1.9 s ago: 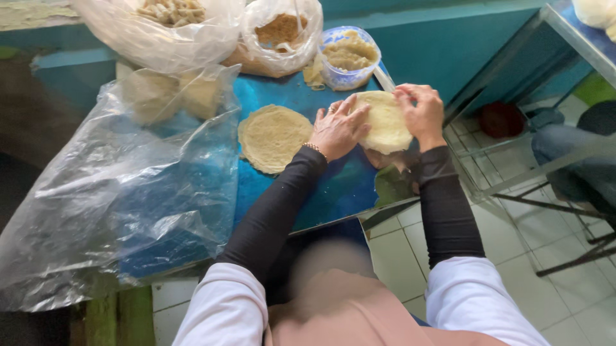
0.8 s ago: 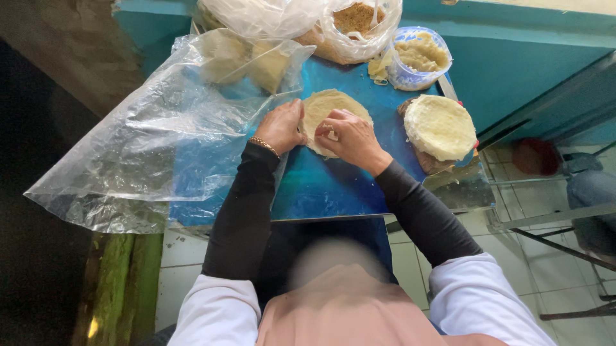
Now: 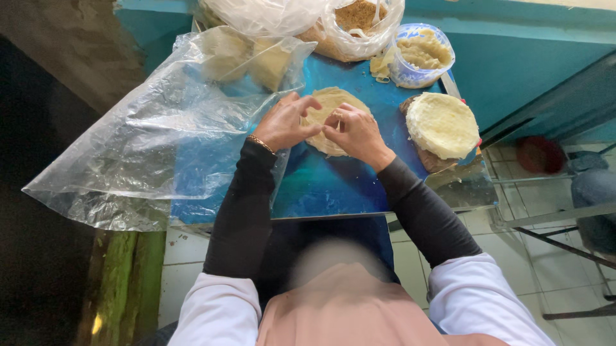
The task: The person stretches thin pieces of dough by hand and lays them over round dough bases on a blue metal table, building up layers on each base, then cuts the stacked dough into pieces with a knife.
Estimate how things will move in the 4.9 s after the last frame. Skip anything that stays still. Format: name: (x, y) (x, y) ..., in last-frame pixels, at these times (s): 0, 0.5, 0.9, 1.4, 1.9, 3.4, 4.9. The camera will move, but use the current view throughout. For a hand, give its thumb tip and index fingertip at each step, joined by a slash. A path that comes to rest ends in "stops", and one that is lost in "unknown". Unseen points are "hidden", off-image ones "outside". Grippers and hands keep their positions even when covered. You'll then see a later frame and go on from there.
left hand: (314, 132)/(313, 113) (320, 119)/(318, 116) (323, 112)/(322, 110) (323, 105)/(323, 104) (321, 111)/(321, 98) (314, 103)/(334, 91) (327, 117)/(328, 112)
right hand: (324, 130)/(329, 127) (321, 128)/(327, 123) (323, 123)/(338, 121) (328, 120)/(342, 108) (359, 93)/(367, 94) (340, 103)/(342, 105) (328, 138)/(338, 116)

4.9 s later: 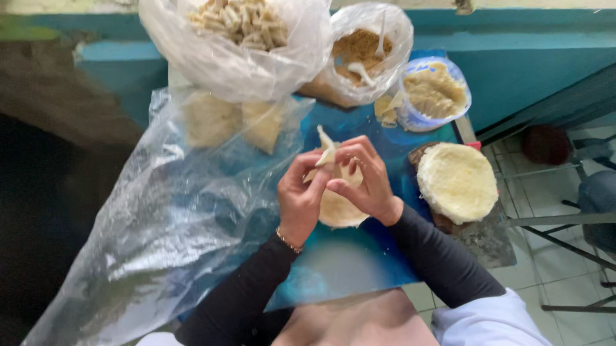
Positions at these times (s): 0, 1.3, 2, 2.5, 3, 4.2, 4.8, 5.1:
thin round dough sheet: (326, 156) (338, 168) (339, 162) (333, 161) (332, 164) (329, 160) (339, 149) (344, 163)
thin round dough sheet: (324, 156) (333, 167) (334, 160) (330, 159) (328, 162) (326, 157) (335, 147) (337, 161)
left hand: (327, 163)/(328, 157) (323, 146)/(330, 149) (314, 139)/(325, 140) (328, 146)/(325, 143) (326, 147)/(324, 148) (323, 139)/(324, 138) (310, 134)/(310, 135) (330, 146)/(333, 142)
right hand: (330, 184)/(339, 159) (352, 144)/(357, 137) (332, 150)/(337, 143) (340, 148)/(335, 151) (338, 151)/(334, 152) (339, 149)/(345, 135) (356, 119)/(356, 122) (346, 137)/(345, 137)

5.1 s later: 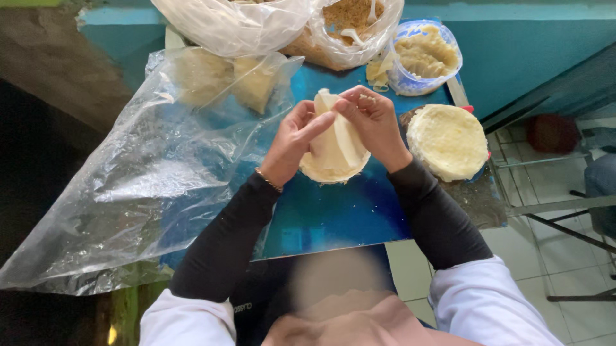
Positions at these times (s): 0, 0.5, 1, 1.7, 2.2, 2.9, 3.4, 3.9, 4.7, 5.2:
thin round dough sheet: (337, 130) (336, 130) (363, 101) (492, 104) (449, 138) (451, 138) (449, 137) (449, 137) (449, 137) hidden
thin round dough sheet: (331, 130) (327, 132) (289, 108) (275, 113) (275, 113) (278, 112) (295, 121) (372, 164) (364, 152) (451, 136)
left hand: (324, 113)/(327, 111) (322, 112)/(316, 112) (252, 80)/(255, 87) (266, 84)/(264, 91) (267, 85)/(264, 91) (270, 84)/(267, 91) (290, 93)/(288, 95) (365, 132)/(376, 126) (363, 147)/(369, 122) (436, 114)/(431, 110)
right hand: (341, 105)/(339, 106) (342, 99)/(344, 102) (398, 62)/(399, 75) (533, 58)/(528, 61) (423, 144)/(432, 136) (432, 158)/(435, 153) (431, 156)/(439, 120) (428, 146)/(379, 119) (386, 146)/(388, 135) (481, 114)/(482, 115)

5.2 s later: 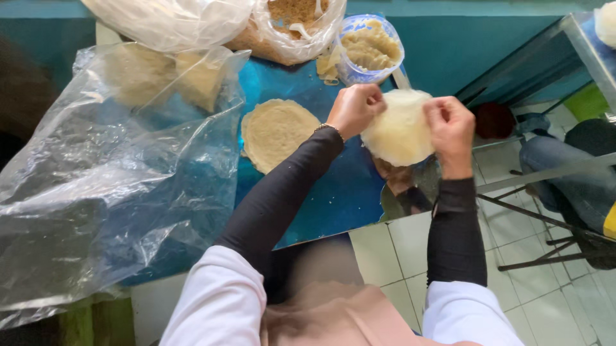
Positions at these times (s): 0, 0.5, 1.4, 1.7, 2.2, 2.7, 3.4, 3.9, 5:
tan stack of round dough wrappers: (280, 136) (280, 136) (280, 136) (280, 136) (282, 134) (296, 127) (291, 133) (261, 106) (255, 109)
small brown wooden cutting board: (397, 168) (397, 168) (397, 168) (397, 168) (397, 168) (397, 168) (397, 168) hidden (384, 155)
left hand: (386, 106)/(382, 102) (371, 111)/(371, 98) (340, 128)/(346, 112) (261, 125)/(258, 122) (263, 123)/(252, 116) (285, 119)/(282, 110) (271, 110)/(272, 117) (238, 94)/(235, 100) (376, 126)/(351, 116)
right hand: (426, 103)/(427, 105) (422, 105)/(426, 107) (415, 118)/(423, 109) (301, 168)/(302, 157) (273, 174)/(273, 142) (312, 122)/(308, 121) (291, 129)/(295, 122) (357, 118)/(360, 109) (428, 116)/(421, 121)

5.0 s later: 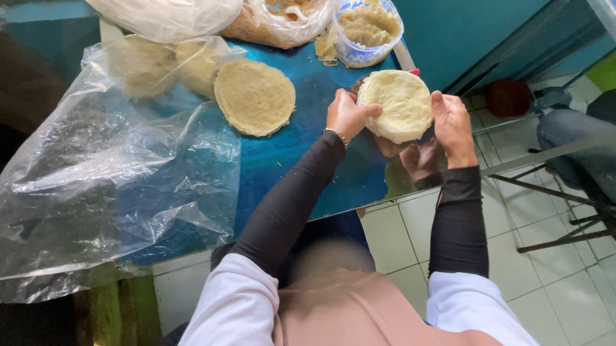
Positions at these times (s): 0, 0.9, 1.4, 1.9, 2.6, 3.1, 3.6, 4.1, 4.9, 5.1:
pale stack of round dough wrappers: (395, 106) (323, 144) (309, 172) (313, 179) (310, 169) (302, 170) (317, 156) stops
small brown wooden cutting board: (389, 137) (310, 174) (291, 204) (307, 193) stops
knife with red handle: (407, 63) (415, 95) (396, 112) (396, 117) (396, 117) (396, 117) (400, 115) (392, 135) (341, 172) (341, 173)
left hand: (380, 108)/(354, 100) (300, 139)/(290, 128) (296, 161)/(272, 146) (311, 163)/(307, 148) (299, 154)/(288, 146) (286, 151)/(273, 136) (292, 171)/(263, 144) (305, 150)/(285, 123) (328, 206)/(330, 178) (326, 207)/(328, 184)
right hand: (434, 94)/(427, 101) (383, 106)/(395, 86) (380, 142)/(390, 118) (334, 170)/(317, 139) (327, 137)/(328, 126) (320, 137)/(325, 122) (380, 145)/(395, 131) (404, 167)/(406, 145) (362, 206)/(351, 173) (360, 211)/(351, 177)

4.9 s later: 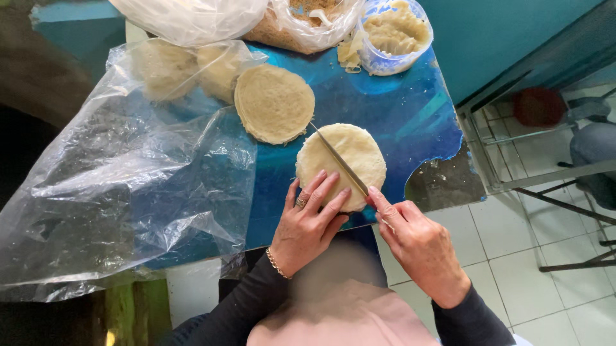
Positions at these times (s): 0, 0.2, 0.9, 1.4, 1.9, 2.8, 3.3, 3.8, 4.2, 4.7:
knife with red handle: (361, 186) (361, 187) (362, 181) (364, 177) (371, 180) (372, 176) (361, 171) (367, 175) (402, 209) (449, 243)
left hand: (344, 217)/(348, 190) (341, 219)/(345, 195) (333, 179)/(350, 148) (331, 167)/(346, 136) (341, 158)/(344, 117) (338, 158)/(338, 133) (368, 157)/(371, 132) (361, 189)/(358, 135) (363, 190)/(362, 137) (364, 193)/(363, 137)
right hand: (380, 220)/(370, 185) (377, 225)/(370, 190) (379, 210)/(369, 177) (381, 201)/(369, 170) (395, 207)/(379, 173) (391, 198)/(376, 166) (376, 187)/(361, 159) (385, 200)/(370, 166) (433, 245)/(413, 203) (489, 286)/(467, 239)

